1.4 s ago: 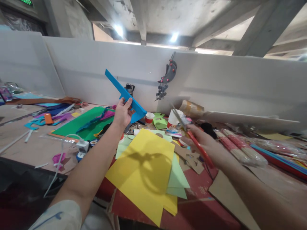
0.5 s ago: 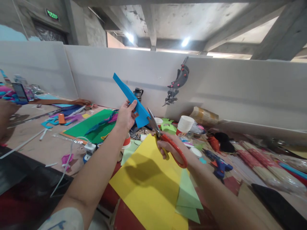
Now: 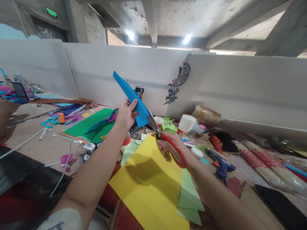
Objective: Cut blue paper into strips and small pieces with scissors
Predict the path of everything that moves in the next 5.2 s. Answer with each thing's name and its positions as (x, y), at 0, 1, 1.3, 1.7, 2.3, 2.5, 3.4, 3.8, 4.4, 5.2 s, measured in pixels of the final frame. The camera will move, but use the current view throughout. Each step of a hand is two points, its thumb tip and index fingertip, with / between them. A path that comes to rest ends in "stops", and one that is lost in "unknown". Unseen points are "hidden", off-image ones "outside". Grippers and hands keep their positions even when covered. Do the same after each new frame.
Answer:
large blue paper sheet: (134, 100) (135, 99) (136, 99) (137, 99) (137, 99) (138, 99) (139, 100) (140, 99) stops
left hand: (138, 98)/(135, 98) (139, 100)/(136, 98) (141, 101)/(138, 99) (143, 102)/(140, 101) (144, 102)/(140, 100) (143, 102)/(140, 101) (146, 104)/(142, 103) (149, 105)/(146, 102) (149, 106)/(146, 103) (146, 102)/(143, 99)
right hand: (157, 140)/(154, 138) (156, 142)/(156, 143) (156, 140)/(155, 137) (156, 137)/(155, 138) (155, 138)/(154, 140) (155, 138)/(154, 140) (154, 135)/(152, 136) stops

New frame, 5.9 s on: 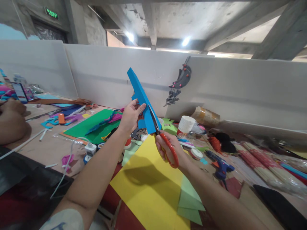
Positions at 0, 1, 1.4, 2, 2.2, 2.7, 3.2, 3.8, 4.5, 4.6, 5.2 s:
red and yellow handled scissors: (162, 137) (163, 140) (163, 141) (167, 141) (167, 141) (170, 143) (183, 146) (177, 150) (174, 147) stops
large blue paper sheet: (143, 101) (143, 105) (141, 108) (144, 110) (143, 110) (148, 104) (164, 94) (159, 113) (158, 112) stops
left hand: (147, 103)/(145, 100) (144, 101)/(141, 102) (143, 101)/(140, 100) (143, 100)/(142, 102) (144, 100)/(140, 99) (148, 99)/(145, 95) (163, 92)/(158, 85) (154, 111)/(152, 109) stops
right hand: (155, 134)/(160, 143) (156, 138)/(157, 142) (158, 141)/(157, 144) (160, 143)/(163, 147) (160, 144)/(163, 148) (165, 146)/(168, 148) (179, 152)/(179, 152) (169, 151)/(171, 153) (166, 146)/(169, 150) stops

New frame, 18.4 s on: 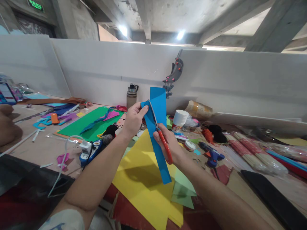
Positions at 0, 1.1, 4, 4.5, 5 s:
red and yellow handled scissors: (159, 132) (158, 131) (170, 150) (162, 157) (161, 157)
large blue paper sheet: (159, 111) (160, 110) (90, 123) stops
narrow blue paper strip: hidden hidden (58, 96) (152, 136) (168, 134)
yellow paper sheet: (146, 178) (146, 178) (146, 178) (158, 195) (158, 191)
left hand: (150, 106)/(149, 109) (150, 105)/(149, 109) (73, 97)/(61, 103) (144, 86)/(149, 98) (157, 111)/(160, 119)
right hand: (152, 131)/(155, 134) (152, 130)/(154, 133) (163, 147)/(164, 143) (168, 155)/(162, 148) (167, 141)/(163, 142)

